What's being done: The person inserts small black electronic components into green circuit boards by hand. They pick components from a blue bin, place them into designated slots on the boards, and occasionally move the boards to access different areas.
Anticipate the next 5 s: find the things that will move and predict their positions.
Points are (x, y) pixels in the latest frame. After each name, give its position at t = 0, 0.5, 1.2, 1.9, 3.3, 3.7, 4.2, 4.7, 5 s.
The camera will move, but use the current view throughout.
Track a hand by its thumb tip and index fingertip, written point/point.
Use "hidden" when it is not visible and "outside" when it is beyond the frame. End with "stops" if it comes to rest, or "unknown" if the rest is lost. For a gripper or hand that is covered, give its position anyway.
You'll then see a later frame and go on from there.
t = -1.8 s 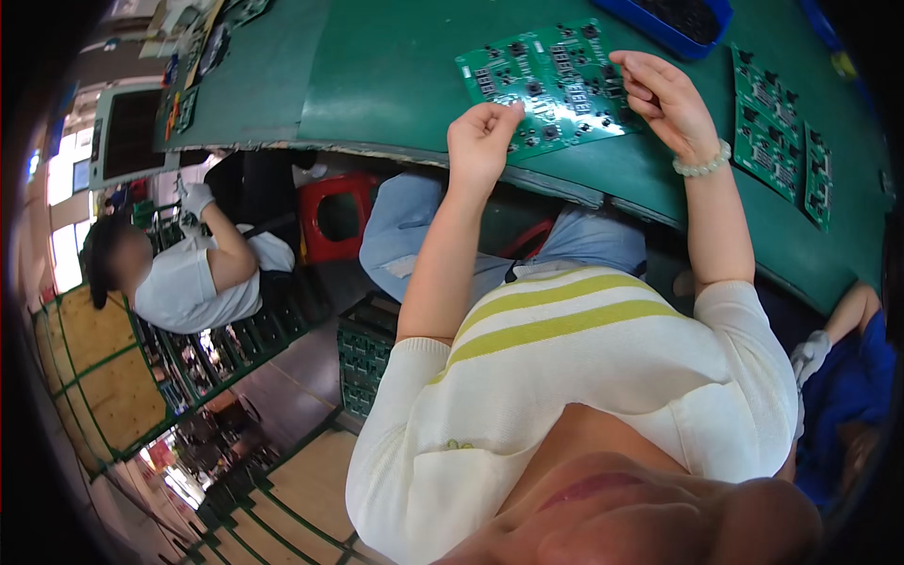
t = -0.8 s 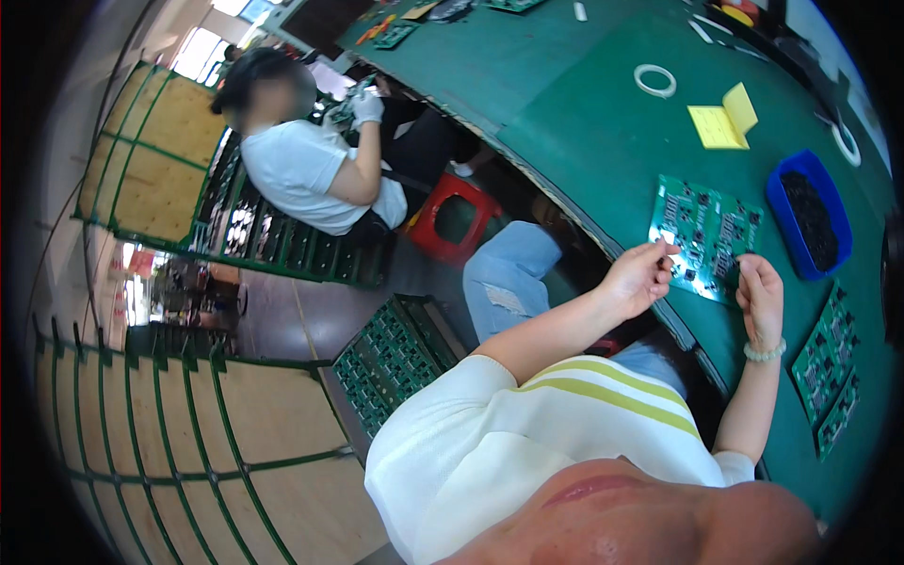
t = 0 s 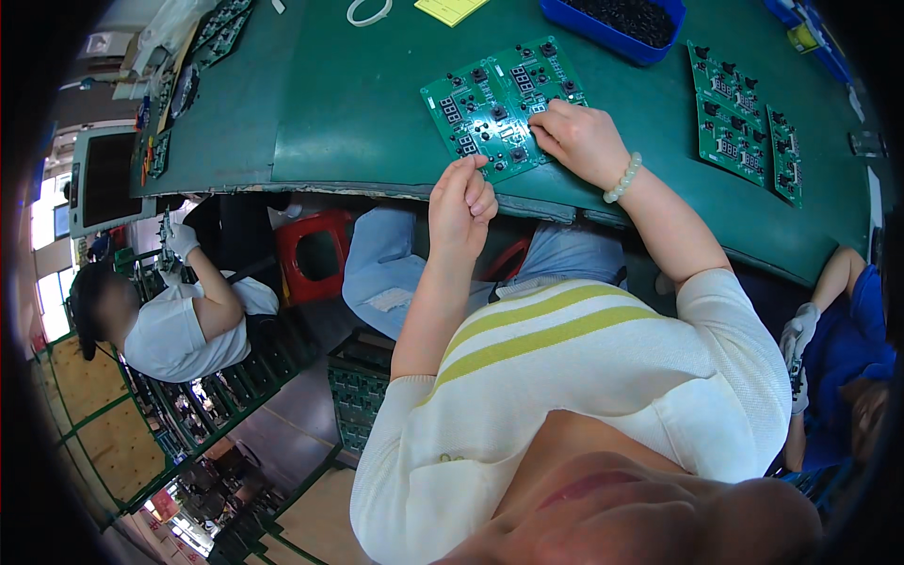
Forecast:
large green circuit board panel: (506, 107) (500, 103) (496, 104) (498, 100) (515, 109) (515, 111) (490, 106) (400, 69) (398, 37)
left hand: (465, 159)/(482, 161) (486, 155)/(493, 156) (487, 142)/(468, 134) (483, 142)/(470, 138) (478, 147)/(464, 131) (501, 185)/(460, 131) (478, 177)/(437, 134) (410, 129)/(356, 110) (393, 92)/(341, 79)
right hand: (537, 133)/(539, 126) (544, 125)/(543, 119) (541, 119)/(543, 114) (546, 120)/(543, 113) (526, 183)/(525, 176) (527, 202)/(530, 196) (534, 194)/(534, 187) (533, 186)/(535, 183) (531, 183)/(533, 179)

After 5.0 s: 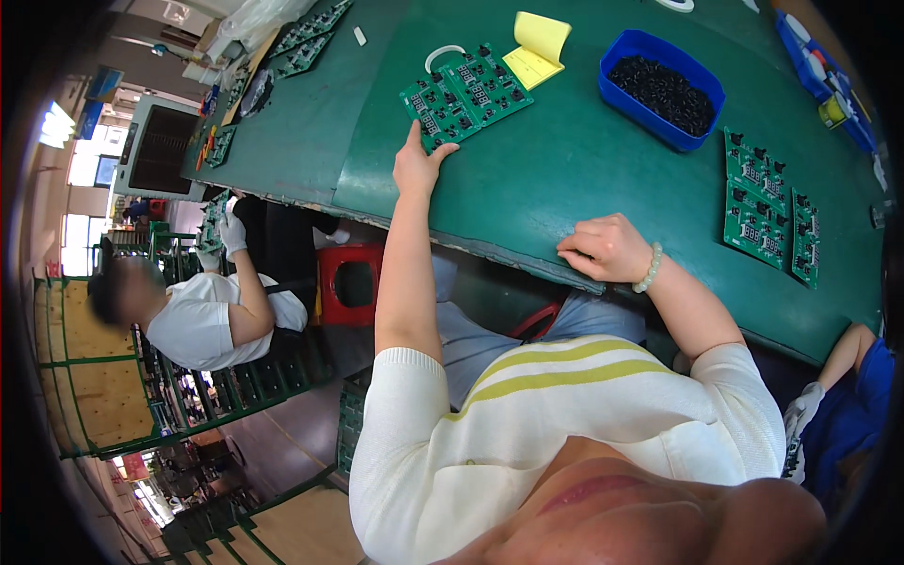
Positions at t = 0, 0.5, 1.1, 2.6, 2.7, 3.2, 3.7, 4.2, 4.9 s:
large green circuit board panel: (756, 198) (756, 198) (756, 198) (756, 198) (756, 198) (698, 186) (584, 214) (571, 198) (579, 207)
small green circuit board: (805, 237) (805, 237) (805, 237) (771, 245) (770, 247) (745, 250) (747, 221) (740, 197) (740, 197)
left hand: (455, 148)/(410, 126) (537, 126)/(530, 112) (536, 122)/(528, 108) (558, 170)/(547, 162) (570, 176)/(557, 168) (642, 190)/(638, 195) (505, 171)/(502, 182) (504, 164)/(499, 152) (472, 149)/(474, 139)
right hand: (568, 254)/(570, 251) (568, 254)/(570, 252) (578, 231)/(580, 228) (750, 264)/(769, 282) (748, 266)/(767, 285) (712, 275)/(733, 279) (727, 251)/(741, 244) (627, 130)/(618, 115) (629, 108)/(615, 101)

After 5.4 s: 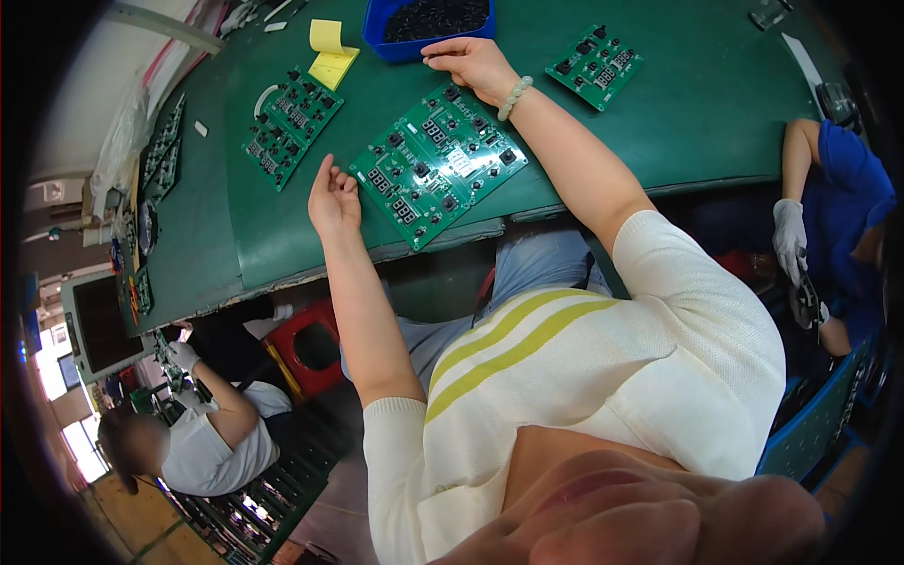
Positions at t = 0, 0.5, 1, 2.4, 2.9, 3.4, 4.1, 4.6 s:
left hand: (321, 163)/(331, 153) (335, 147)/(340, 148) (359, 142)/(359, 141) (373, 144)/(374, 146) (343, 168)/(343, 163) (334, 184)/(341, 181) (362, 171)/(360, 169) (393, 162)/(388, 160)
right hand: (432, 60)/(427, 52) (422, 87)/(418, 79) (423, 101)/(428, 97) (459, 60)/(453, 53) (443, 50)/(436, 53) (435, 63)/(427, 63) (400, 157)/(405, 152) (407, 156)/(403, 153)

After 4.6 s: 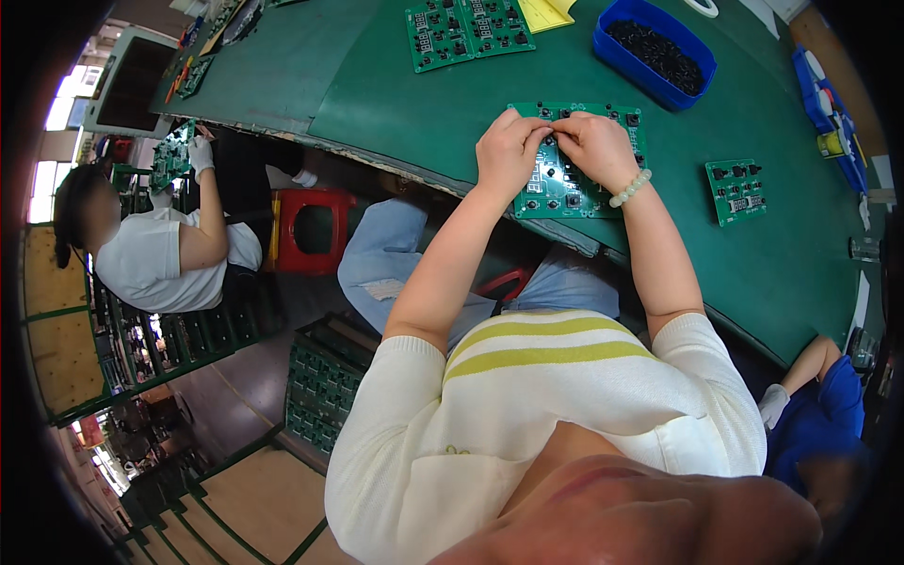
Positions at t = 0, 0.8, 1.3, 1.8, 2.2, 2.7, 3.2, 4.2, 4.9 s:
left hand: (547, 130)/(544, 125) (541, 139)/(540, 135) (473, 118)/(471, 111) (501, 122)/(503, 124) (503, 126)/(507, 119) (510, 145)/(511, 139) (521, 158)/(513, 161) stops
right hand: (560, 135)/(556, 131) (618, 94)/(611, 83) (620, 96)/(615, 86) (630, 129)/(628, 118) (627, 137)/(625, 129) (625, 137)/(623, 129) (689, 114)/(690, 110) (648, 96)/(639, 93) (614, 134)/(616, 128)

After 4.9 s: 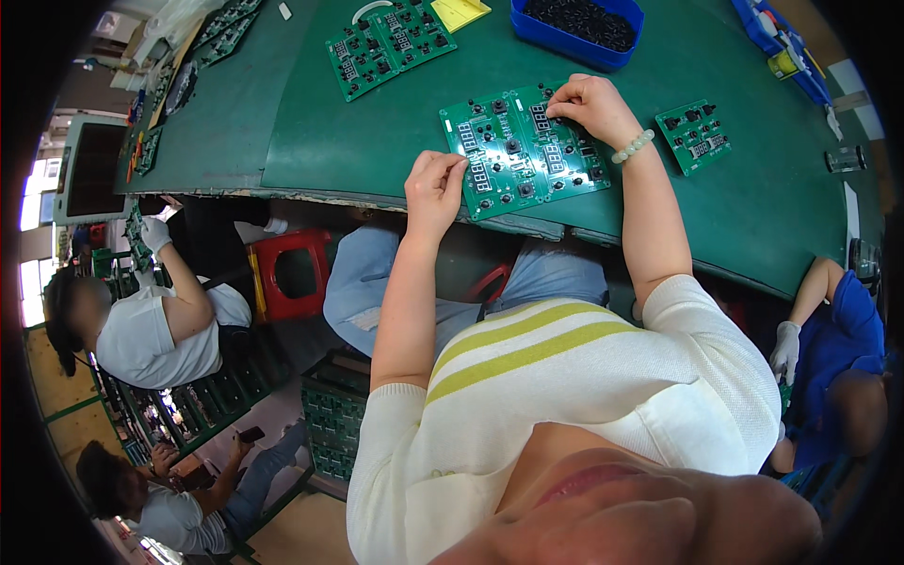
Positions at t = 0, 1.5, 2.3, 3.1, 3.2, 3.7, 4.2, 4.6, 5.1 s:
large green circuit board panel: (523, 148) (517, 144) (508, 115) (501, 117) (502, 119) (504, 118) (513, 114) (498, 118) (511, 114)
left hand: (463, 163)/(462, 160) (521, 202)/(503, 166) (497, 177)/(467, 127) (496, 178)/(468, 134) (496, 178)/(468, 133) (493, 176)/(468, 135) (494, 176)/(470, 135) (490, 176)/(465, 136) (492, 171)/(462, 132)
right hand: (552, 112)/(555, 105) (571, 50)/(558, 42) (556, 98)/(554, 90) (548, 112)/(545, 107) (547, 110)/(543, 107) (560, 58)/(557, 50) (528, 19)/(538, 4) outside outside

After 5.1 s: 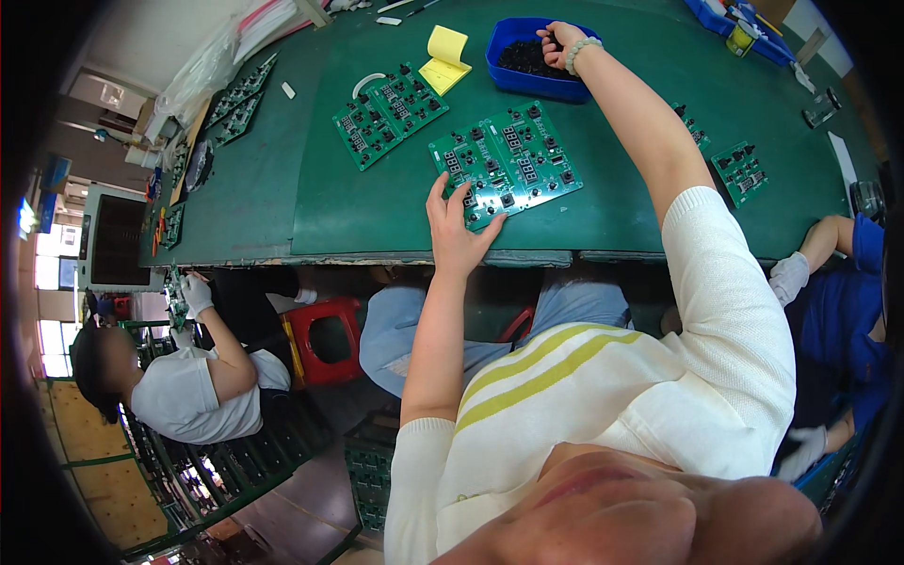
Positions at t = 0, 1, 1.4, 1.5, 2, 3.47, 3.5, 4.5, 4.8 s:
handful of small black components: (552, 45) (475, 153) (439, 210) (431, 211) (436, 215) hidden hidden hidden (420, 218)
left hand: (500, 215)/(468, 184) (424, 191)/(437, 173) (423, 196)/(429, 179) (418, 190)/(422, 177) (417, 187)/(429, 186) (457, 197)/(454, 196) (457, 198)/(454, 196) (423, 191)/(431, 188) (409, 194)/(416, 183)
right hand: (549, 24)/(540, 31) (419, 172)/(416, 186) (447, 133)/(421, 143) (462, 125)/(445, 131) (514, 102)/(501, 103) (487, 178)/(485, 174) (487, 178)/(485, 174) (503, 127)/(491, 124) (498, 120)/(489, 125)

